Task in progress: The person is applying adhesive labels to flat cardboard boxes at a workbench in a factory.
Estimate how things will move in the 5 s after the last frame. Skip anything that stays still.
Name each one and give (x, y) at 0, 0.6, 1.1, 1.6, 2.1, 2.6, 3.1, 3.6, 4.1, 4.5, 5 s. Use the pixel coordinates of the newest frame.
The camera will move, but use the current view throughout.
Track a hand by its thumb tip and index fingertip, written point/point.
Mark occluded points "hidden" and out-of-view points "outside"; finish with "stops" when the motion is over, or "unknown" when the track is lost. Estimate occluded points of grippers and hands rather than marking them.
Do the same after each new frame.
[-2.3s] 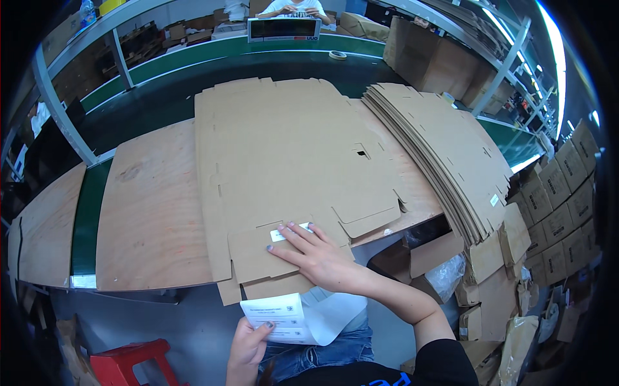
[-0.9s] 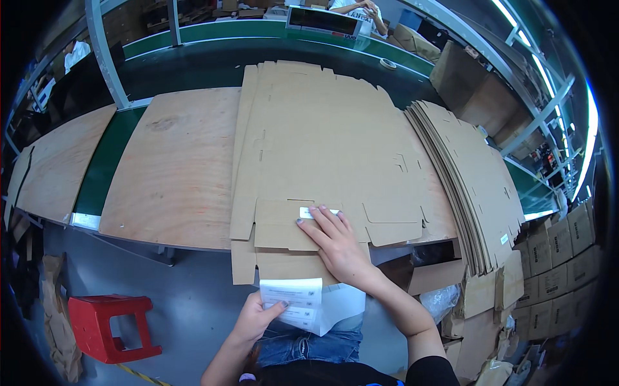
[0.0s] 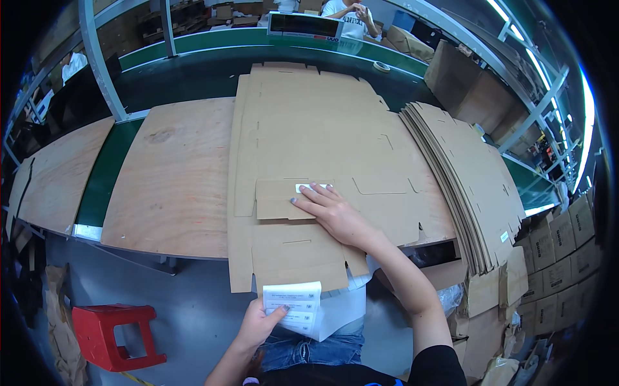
white label backing strip: (305, 309) (314, 318) (302, 320) (307, 319) (311, 320) (309, 318) (309, 315) (309, 317) (323, 316) (308, 325) (308, 322)
white printed label: hidden hidden hidden hidden hidden hidden hidden (303, 311) (354, 242) (319, 256) (317, 257)
left hand: (284, 310)/(288, 299) (296, 320)/(299, 306) (295, 321)/(298, 309) (300, 322)/(302, 317) (307, 321)/(311, 311) (301, 321)/(304, 318) (298, 317)/(300, 313) (307, 323)/(309, 307) (307, 330)/(310, 316) (293, 335)/(294, 323) (295, 335)/(295, 322)
right hand: (313, 215)/(296, 199) (308, 234)/(297, 210) (327, 315)/(312, 299) (328, 309)/(318, 303) (331, 310)/(323, 303) (325, 311)/(317, 302) (327, 303)/(324, 295) (332, 305)/(330, 299) (366, 246)/(366, 245) (341, 250)/(340, 251) (341, 250)/(339, 246)

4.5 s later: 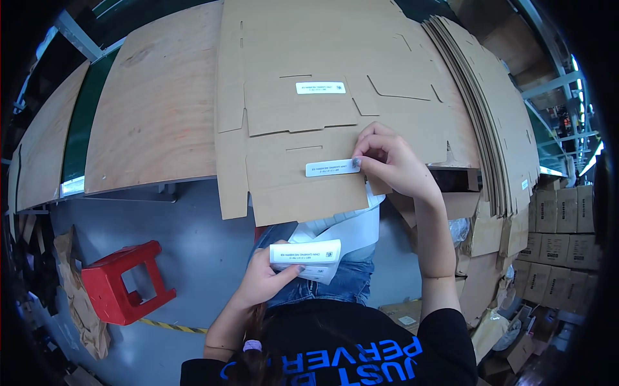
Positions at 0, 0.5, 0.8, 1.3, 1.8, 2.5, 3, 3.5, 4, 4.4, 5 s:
white label backing strip: (317, 255) (317, 252) (308, 249) (302, 255) (315, 251) (317, 245) (308, 248) (302, 240) (305, 245) (307, 236) (306, 245)
flat cardboard box blank: (314, 34) (314, 34) (314, 34) (323, 32) (336, 33) (308, 47) (304, 39) (310, 37) (321, 29) (323, 34) (323, 34)
flat cardboard box blank: (300, 179) (300, 179) (300, 179) (300, 179) (300, 179) (298, 209) hidden hidden hidden hidden hidden
white printed label: hidden hidden hidden hidden hidden hidden hidden hidden hidden (308, 209) (337, 152)
left hand: (301, 268)/(302, 253) (302, 267)/(302, 251) (297, 261)/(299, 246) (276, 265)/(270, 225) (276, 266)/(276, 232) (286, 262)/(290, 225) (284, 263)/(294, 218) (276, 253)/(273, 208) (285, 251)/(283, 230) (298, 229)/(293, 216) (293, 257)/(286, 239)
right hand: (360, 162)/(359, 164) (359, 163)/(358, 157) (332, 196)/(325, 178) (317, 127)/(316, 97) (316, 120)/(316, 104) (331, 201)/(322, 184) (345, 137)/(323, 112) (316, 130)/(296, 104) (322, 133)/(310, 116) (332, 222)/(328, 212) (362, 145)/(359, 147)

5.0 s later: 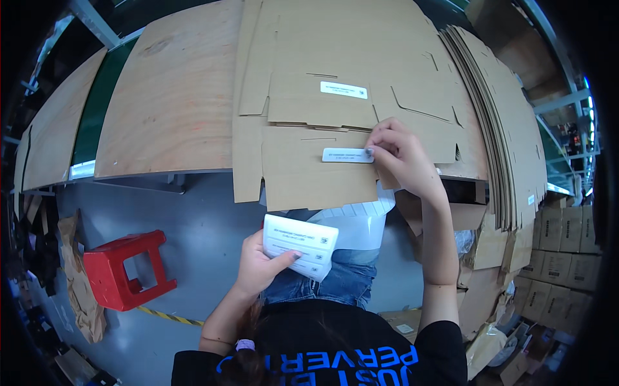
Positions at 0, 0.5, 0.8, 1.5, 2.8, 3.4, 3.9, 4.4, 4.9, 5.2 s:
white label backing strip: (311, 244) (310, 241) (305, 241) (301, 249) (313, 236) (315, 245) (332, 268) (331, 267) (341, 260) (346, 255)
flat cardboard box blank: (340, 39) (340, 39) (340, 39) (340, 37) (335, 20) (337, 30) (341, 17) (347, 36) stops
flat cardboard box blank: (317, 172) (317, 172) (317, 172) (317, 172) (294, 104) hidden hidden hidden hidden hidden
left hand: (297, 255)/(291, 238) (296, 249)/(289, 233) (289, 247)/(282, 232) (283, 257)/(279, 230) (294, 247)/(297, 201) (282, 251)/(283, 224) (311, 281)/(317, 260) (321, 260)/(325, 248) (334, 261)/(340, 239) (329, 267)/(335, 236)
right hand: (373, 150)/(369, 151) (362, 156)/(360, 158) (362, 159)/(361, 159) (335, 122)/(336, 101) (342, 108)/(328, 84) (338, 143)/(326, 117) (346, 127)/(336, 98) (345, 267)/(335, 250) (362, 240)/(366, 234) (371, 225)/(372, 220)

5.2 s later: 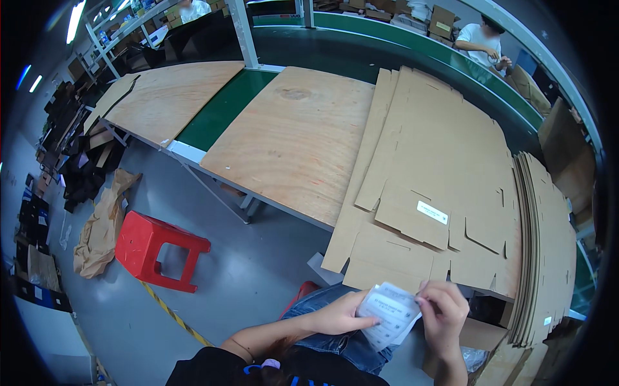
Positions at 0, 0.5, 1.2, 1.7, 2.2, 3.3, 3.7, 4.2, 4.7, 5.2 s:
white label backing strip: (389, 320) (363, 328) (363, 323) (352, 319) (356, 317) (373, 300) (368, 297) (361, 294) (356, 300) (369, 313)
flat cardboard box blank: (445, 148) (445, 148) (445, 148) (443, 160) (442, 179) (438, 153) (430, 151) (439, 154) (440, 168) (440, 173)
flat cardboard box blank: (390, 261) (390, 261) (390, 261) (390, 261) (368, 285) hidden hidden hidden hidden hidden
white printed label: (399, 294) (417, 254) (402, 261) (403, 262) hidden hidden hidden hidden hidden hidden
left hand: (372, 325)/(386, 304) (340, 328)/(355, 318) (340, 319)/(352, 309) (327, 313)/(343, 294) (323, 314)/(344, 287) (346, 296)/(359, 272) unknown
right hand: (419, 300)/(422, 296) (437, 253)/(435, 255) (413, 264)/(417, 262) (418, 225)/(425, 216) (395, 283)/(403, 272) (414, 239)/(414, 218) (409, 243)/(407, 221) (418, 228)/(414, 206) (409, 244)/(408, 221) (397, 297)/(398, 266)

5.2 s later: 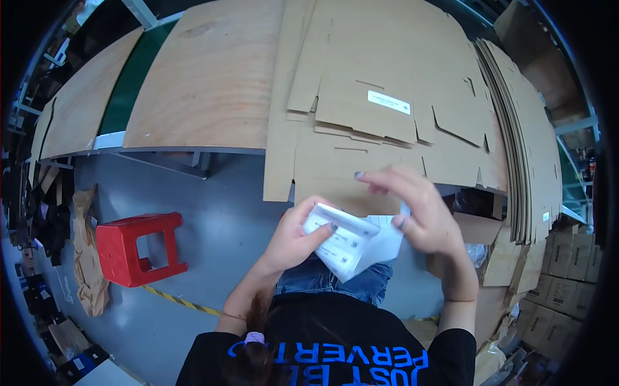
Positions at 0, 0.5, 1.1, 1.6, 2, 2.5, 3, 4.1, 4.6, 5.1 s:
white label backing strip: (348, 241) (352, 241) (349, 249) (338, 252) (328, 248) (349, 244) (356, 239) (358, 240) (352, 243) (365, 252)
flat cardboard box blank: (387, 50) (387, 50) (387, 50) (387, 50) (392, 47) (364, 44) (366, 30) (369, 23) (373, 14) (372, 13)
flat cardboard box blank: (334, 169) (334, 169) (334, 169) (334, 169) (334, 169) (320, 212) hidden hidden hidden hidden
white printed label: hidden (350, 219) (366, 171) (364, 172) (370, 166) hidden hidden hidden hidden hidden
left hand: (333, 236)/(336, 215) (348, 250)/(342, 234) (336, 260)/(329, 243) (318, 256)/(316, 242) (289, 243)/(290, 225) (311, 242)/(311, 222) (331, 238)/(338, 214) (322, 239)/(321, 221) (325, 242)/(331, 227) (353, 250)/(358, 240)
right hand: (373, 219)/(365, 179) (381, 217)/(382, 211) (393, 169)/(390, 166) (363, 178)/(366, 154) (375, 129)/(359, 109) (375, 189)/(353, 183) (389, 157)/(381, 131) (371, 145)/(356, 125) (379, 132)/(366, 108) (386, 250)/(371, 228)

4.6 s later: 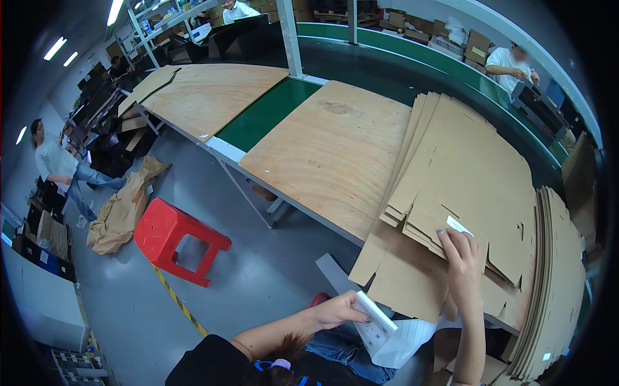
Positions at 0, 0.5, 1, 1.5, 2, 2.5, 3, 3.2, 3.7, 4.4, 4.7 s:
white label backing strip: (385, 331) (396, 337) (403, 332) (405, 333) (405, 331) (403, 330) (401, 334) (398, 339) (378, 340) (381, 335) (376, 336)
white printed label: hidden hidden hidden hidden hidden (408, 314) (405, 318) (432, 290) (424, 289) stops
left hand: (366, 323)/(376, 314) (386, 334)/(392, 329) (402, 329)/(407, 325) (397, 336)/(410, 325) (395, 328)/(404, 323) (400, 325)/(406, 317) (390, 338)/(398, 330) (377, 347)/(386, 340) (359, 343)/(370, 334) stops
right hand: (442, 256)/(441, 235) (414, 338)/(411, 320) (420, 336)/(429, 319) (428, 325)/(427, 316) (430, 320)/(443, 307) (428, 322)/(441, 313) (425, 326)/(432, 316) (449, 300)/(449, 297) (446, 290)/(443, 291) (446, 289)/(448, 281) (410, 309)/(416, 290)

